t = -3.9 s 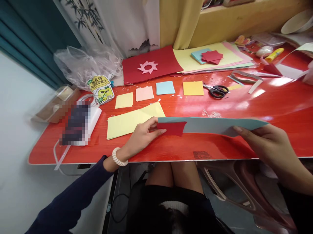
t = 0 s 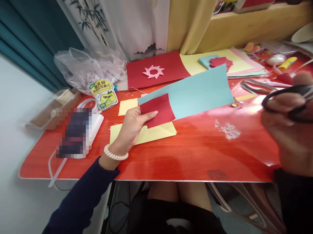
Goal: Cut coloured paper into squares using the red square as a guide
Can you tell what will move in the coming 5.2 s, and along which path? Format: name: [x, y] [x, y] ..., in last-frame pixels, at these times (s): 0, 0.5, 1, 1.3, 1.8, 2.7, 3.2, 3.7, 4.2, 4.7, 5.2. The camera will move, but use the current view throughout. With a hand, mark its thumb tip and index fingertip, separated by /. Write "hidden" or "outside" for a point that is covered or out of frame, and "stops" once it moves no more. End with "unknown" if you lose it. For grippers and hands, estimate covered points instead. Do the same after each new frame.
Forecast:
red paper square: [158, 110] [159, 110] [160, 112] [161, 112] [160, 111] [162, 113] [164, 115] [165, 116] [166, 117] [167, 119] [167, 119]
long blue and yellow paper sheets: [188, 95] [192, 87] [192, 90] [195, 92] [193, 89] [192, 93] [195, 94] [197, 95] [198, 95] [175, 97] [185, 102]
left hand: [159, 111]/[158, 107] [159, 112]/[160, 109] [160, 113]/[157, 117] [162, 113]/[161, 115] [161, 112]/[161, 108] [165, 114]/[162, 108] [168, 118]/[164, 114] [167, 118]/[166, 119] [169, 120]/[165, 124] [169, 121]/[169, 121] [168, 123]/[166, 125]

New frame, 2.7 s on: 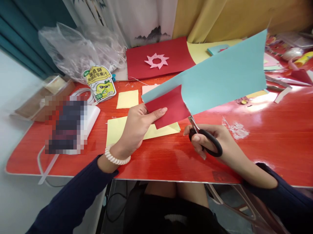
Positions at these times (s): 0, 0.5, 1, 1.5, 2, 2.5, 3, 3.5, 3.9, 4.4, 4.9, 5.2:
red paper square: [168, 107] [170, 110] [171, 111] [172, 112] [174, 114] [173, 115] [174, 116] [175, 117] [177, 120] [177, 119] [177, 120] [179, 124]
long blue and yellow paper sheets: [208, 83] [212, 85] [214, 86] [217, 86] [185, 88] [198, 94] [204, 93] [203, 95] [203, 97] [200, 97] [201, 97] [204, 98]
black-handled scissors: [200, 133] [199, 132] [200, 132] [200, 131] [202, 131] [201, 131] [201, 131] [203, 131] [204, 130] [203, 129] stops
left hand: [172, 109]/[167, 101] [176, 113]/[170, 108] [174, 114]/[172, 114] [177, 115]/[171, 120] [176, 117]/[175, 117] [175, 119]/[172, 122] [176, 121]/[174, 123] [177, 123]/[181, 120] [178, 126]/[179, 125] [177, 124]/[183, 119] [179, 125]/[183, 120] [182, 128]/[186, 124]
right hand: [187, 136]/[190, 141] [188, 135]/[189, 140] [186, 134]/[189, 139] [187, 134]/[190, 139] [187, 134]/[187, 135] [186, 134]/[192, 140] [186, 133]/[196, 143] [192, 134]/[202, 147] [198, 134]/[199, 130] [192, 132]/[206, 127] [196, 131]/[207, 129] [196, 129]/[206, 128]

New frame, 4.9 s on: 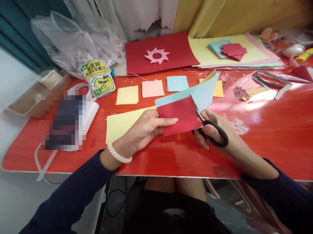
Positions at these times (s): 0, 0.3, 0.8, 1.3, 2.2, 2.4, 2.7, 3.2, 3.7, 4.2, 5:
red paper square: [179, 116] [181, 119] [185, 121] [187, 124] [179, 136] [174, 130] [170, 110] [161, 97] [153, 92] [158, 96] [160, 97]
long blue and yellow paper sheets: [204, 92] [206, 93] [211, 95] [216, 97] stops
black-handled scissors: [206, 124] [207, 122] [209, 121] [209, 120] [209, 114] [200, 106] [212, 96] [234, 93] [201, 128] [200, 124] [198, 124]
blue paper square: hidden hidden hidden hidden [183, 118] [179, 112] [184, 95] [179, 89] [173, 79] [179, 86] [179, 88]
left hand: [181, 121]/[185, 115] [184, 123]/[188, 119] [187, 124]/[192, 120] [190, 125]/[193, 122] [180, 138]/[188, 126] [178, 131]/[185, 114] [171, 101]/[178, 100] [175, 105]/[176, 110] [169, 98]/[170, 106] [173, 105]/[175, 109] [175, 104]/[175, 110]
right hand: [199, 126]/[209, 124] [199, 124]/[208, 123] [201, 121]/[207, 123] [200, 120]/[209, 123] [190, 127]/[194, 114] [186, 119]/[191, 106] [187, 104]/[203, 97] [203, 105]/[205, 95] [185, 136]/[183, 135] [185, 130]/[184, 134] [181, 130]/[190, 137]

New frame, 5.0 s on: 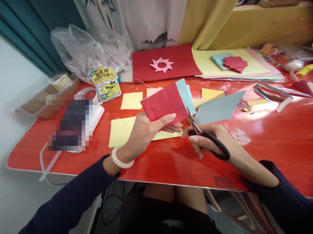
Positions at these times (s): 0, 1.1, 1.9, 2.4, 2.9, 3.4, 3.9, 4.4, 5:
red paper square: [164, 105] [168, 109] [172, 115] [174, 117] [175, 118] [177, 121] [170, 115] [169, 114] [185, 117]
black-handled scissors: [200, 133] [199, 132] [201, 132] [202, 131] [203, 130] [203, 129] [203, 135] [199, 144] [199, 144]
blue paper square: [183, 98] hidden hidden hidden hidden hidden hidden hidden [166, 116]
narrow blue paper offcut: hidden hidden hidden hidden hidden [197, 112] [169, 97] stops
left hand: [178, 113]/[178, 118] [180, 117]/[180, 124] [185, 122]/[186, 128] [186, 125]/[187, 132] [187, 128]/[188, 134] [188, 132]/[188, 135] [182, 121]/[180, 129] [182, 127]/[178, 131] [178, 118]/[179, 121]
right hand: [183, 138]/[192, 145] [181, 135]/[202, 150] [182, 131]/[197, 148] [183, 131]/[201, 151] [185, 130]/[198, 148] [186, 128]/[201, 149] [189, 141]/[194, 134] [194, 140]/[194, 134] [194, 117]/[193, 117]

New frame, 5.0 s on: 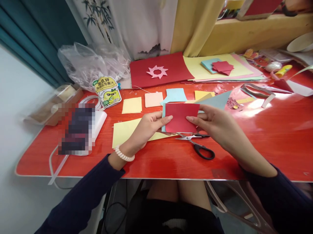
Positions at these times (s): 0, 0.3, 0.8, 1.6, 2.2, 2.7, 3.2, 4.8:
red paper square: [181, 118] [198, 120] [239, 125] stops
blue paper square: [164, 117] [176, 117] [179, 123] [204, 106] [180, 118] hidden hidden [184, 91]
yellow paper square: hidden hidden [163, 115] [132, 100] [132, 104] stops
narrow blue paper offcut: [165, 100] [165, 100] [165, 100] [165, 100] [165, 100] [165, 100] hidden [206, 57]
left hand: [174, 117]/[175, 121] [174, 115]/[172, 119] [176, 120]/[173, 119] [127, 98]/[125, 99] [180, 121]/[175, 125] [167, 107]/[170, 124] [166, 105]/[163, 103] [204, 68]/[195, 75]

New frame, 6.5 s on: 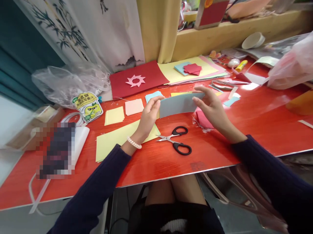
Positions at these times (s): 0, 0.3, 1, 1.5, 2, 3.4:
long blue and yellow paper sheets: [180, 105] [177, 105] [175, 107] [175, 108] [174, 106] [219, 78]
left hand: [160, 101]/[165, 100] [163, 111]/[163, 98] [167, 108]/[167, 103] [164, 107]/[167, 98] [160, 105]/[162, 95] unknown
right hand: [192, 100]/[193, 91] [188, 104]/[192, 88] [185, 107]/[188, 97] [185, 108]/[187, 100] [185, 107]/[183, 102] [222, 89]/[227, 87]

